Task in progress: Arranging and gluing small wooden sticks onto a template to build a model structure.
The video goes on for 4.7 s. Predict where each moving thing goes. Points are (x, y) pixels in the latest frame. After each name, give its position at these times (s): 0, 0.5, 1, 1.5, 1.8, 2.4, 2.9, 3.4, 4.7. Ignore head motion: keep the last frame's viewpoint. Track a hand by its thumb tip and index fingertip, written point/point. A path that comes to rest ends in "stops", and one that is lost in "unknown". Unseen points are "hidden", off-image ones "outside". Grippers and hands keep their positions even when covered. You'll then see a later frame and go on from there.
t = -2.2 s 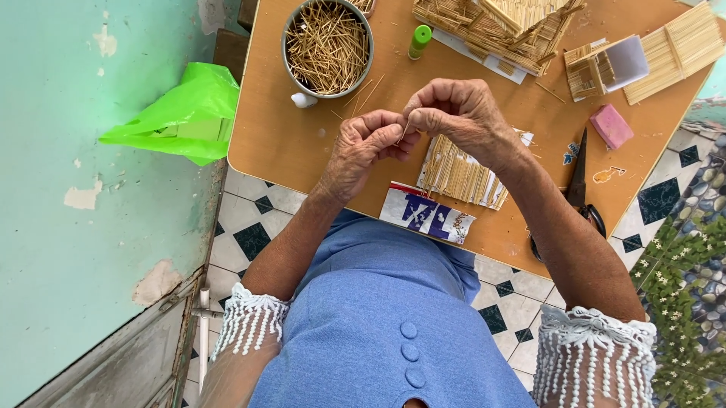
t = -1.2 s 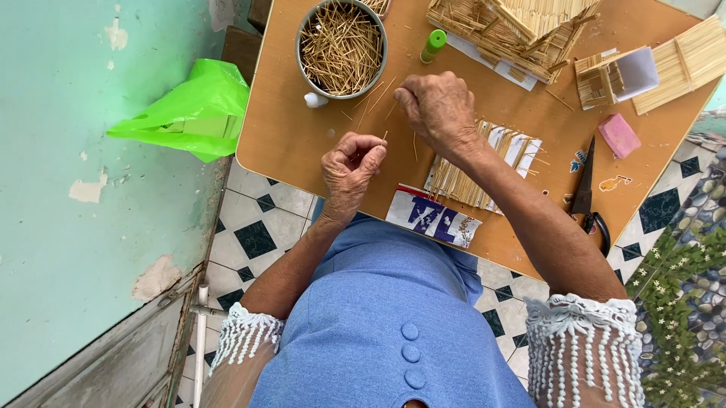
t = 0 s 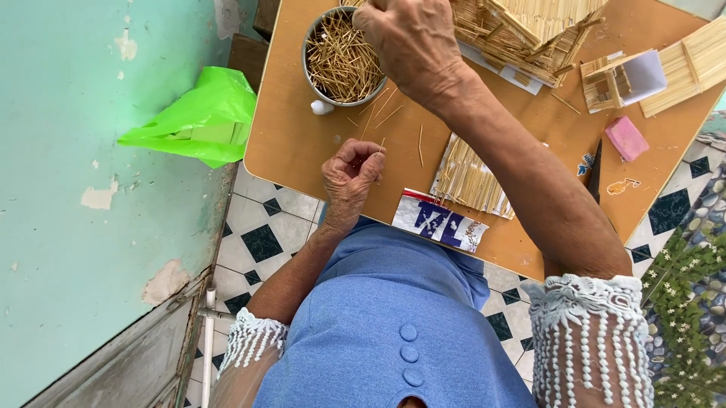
thin wooden stick: (382, 144) (375, 144) (375, 145) (375, 145) (379, 145) (380, 139) (408, 139) (395, 141) (379, 142)
left hand: (382, 155)/(382, 152) (375, 154)/(376, 151) (376, 156)/(376, 152) (375, 156)/(376, 153) (379, 157)/(379, 154) (380, 153)/(385, 149) (404, 150)/(413, 147) (394, 156)/(398, 152) (380, 157)/(383, 153)
right hand: (384, 4)/(377, 16) (367, 7)/(369, 15) (367, 12)/(382, 37) (377, 6)/(377, 14) (370, 24)/(376, 32) (417, 36)/(424, 52) (416, 104)/(432, 115) (412, 46)/(430, 59) (339, 28)/(358, 43)

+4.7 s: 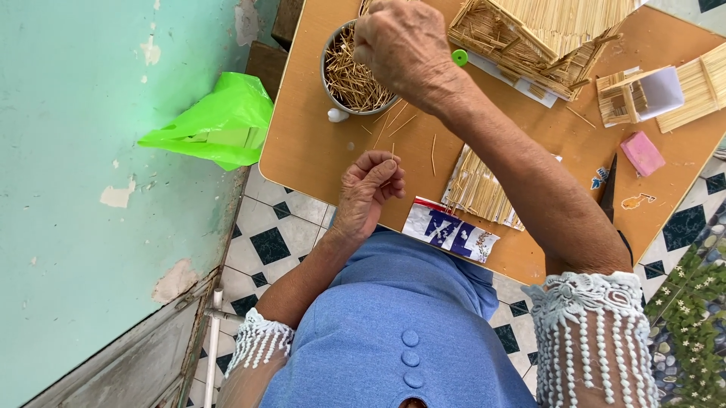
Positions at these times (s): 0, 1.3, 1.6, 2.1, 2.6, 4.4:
thin wooden stick: (392, 151) (406, 151) (403, 146) (398, 142) (386, 131) (385, 143)
left hand: (393, 166)/(396, 162) (402, 159)/(403, 160) (398, 154)/(400, 155) (396, 154)/(401, 151) (388, 146)/(395, 141) (386, 159)/(392, 154)
right hand: (357, 39)/(374, 54) (380, 21)/(378, 32) (371, 17)/(378, 33) (391, 44)/(396, 54) (396, 68)/(399, 79) (365, 18)/(385, 23)

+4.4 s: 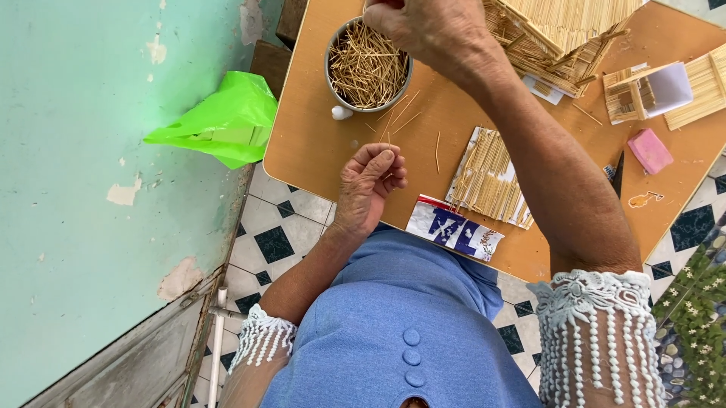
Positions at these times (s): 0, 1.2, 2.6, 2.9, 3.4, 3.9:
thin wooden stick: (389, 139) (408, 139) (415, 99) (393, 89) (387, 95) (413, 102)
left hand: (389, 156)/(396, 151) (405, 158)/(410, 153) (414, 107)/(419, 100) (400, 99)/(400, 90) (392, 107)/(395, 102) (413, 112)/(415, 106)
right hand: (369, 14)/(388, 19) (403, 115)/(412, 117) (405, 82)/(419, 88) (414, 39)/(413, 40) (388, 27)/(385, 35) (414, 75)/(411, 79)

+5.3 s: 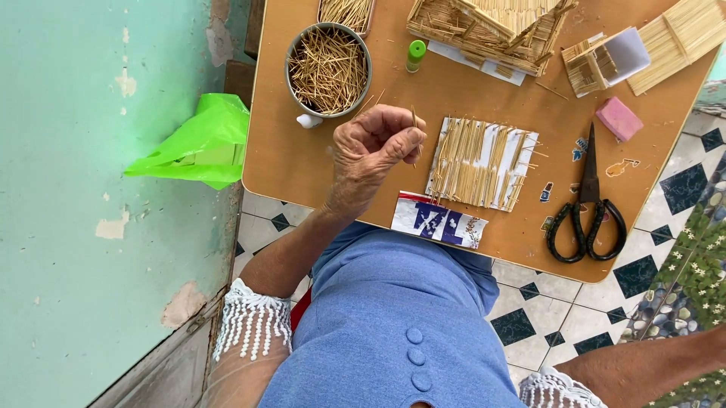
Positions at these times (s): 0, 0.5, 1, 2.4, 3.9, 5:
black scissors: (588, 195) (588, 195) (588, 195) (616, 230) (559, 186) (643, 212)
thin wooden stick: (414, 119) (448, 159) (466, 170) (463, 133) (514, 155) (649, 166)
left hand: (426, 130)/(424, 124) (449, 164)/(448, 156) (468, 177)/(468, 170) (464, 146)/(464, 139) (516, 161)/(515, 155) (619, 162)/(630, 171)

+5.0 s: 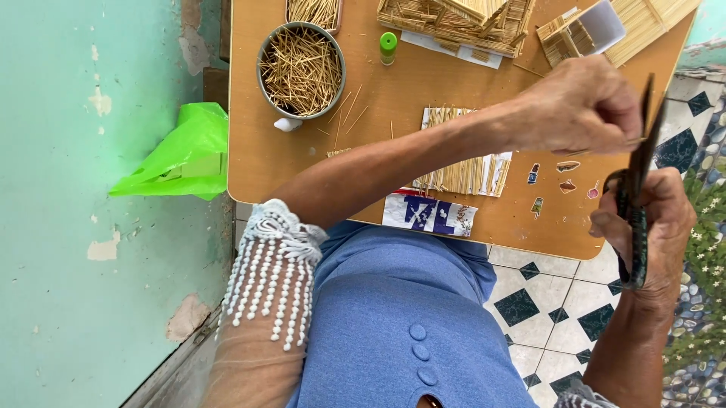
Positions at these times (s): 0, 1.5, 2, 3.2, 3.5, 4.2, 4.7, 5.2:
black scissors: (635, 187) (631, 65) (504, 85) (635, 187) (596, 195) (557, 179) (554, 142) (554, 142)
thin wooden stick: (638, 141) (545, 72) hidden (455, 122) (451, 126) (415, 129) stops
left hand: (608, 138)/(619, 147) (539, 68)/(549, 53) (483, 105)/(472, 118) (438, 129)/(447, 133) (431, 132)/(440, 134) (405, 141)/(407, 124) (405, 147)/(405, 131) (417, 146)/(416, 121)
right hand: (591, 215)/(624, 190) (540, 87)/(595, 62) (509, 121)/(528, 93) (599, 206)/(638, 210) (577, 220)/(609, 222) (539, 211)/(560, 200) (560, 194)/(569, 191) (428, 132)/(423, 136)

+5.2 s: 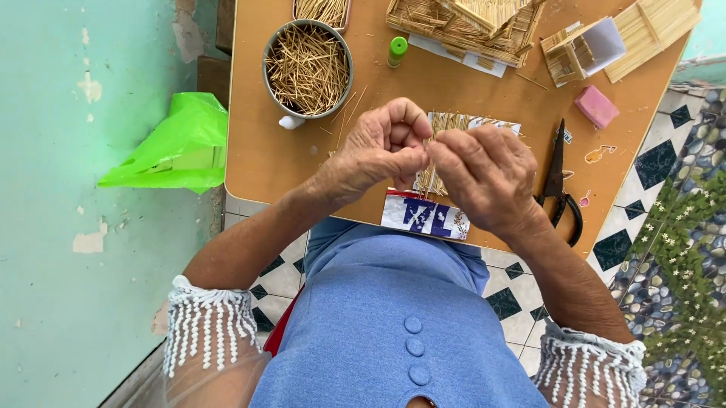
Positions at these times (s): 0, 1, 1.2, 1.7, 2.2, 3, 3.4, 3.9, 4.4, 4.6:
thin wooden stick: (428, 145) (447, 113) (446, 98) (431, 112) (430, 112) (437, 110) (442, 108) (443, 104) hidden hidden
left hand: (430, 156)/(429, 132) (443, 116)/(448, 104) (418, 125)/(425, 118) (411, 131)/(419, 130) (415, 131)/(423, 127) (415, 135)/(425, 128) (414, 133)/(425, 124) (414, 132)/(431, 101) stops
right hand: (442, 144)/(435, 147) (450, 109)/(461, 106) (452, 98)/(461, 101) (433, 112)/(444, 110) (433, 111)/(445, 109) (439, 110)/(449, 106) (445, 105)/(453, 102) (446, 100)/(454, 101) (471, 91)/(485, 94) (468, 101)/(479, 99)

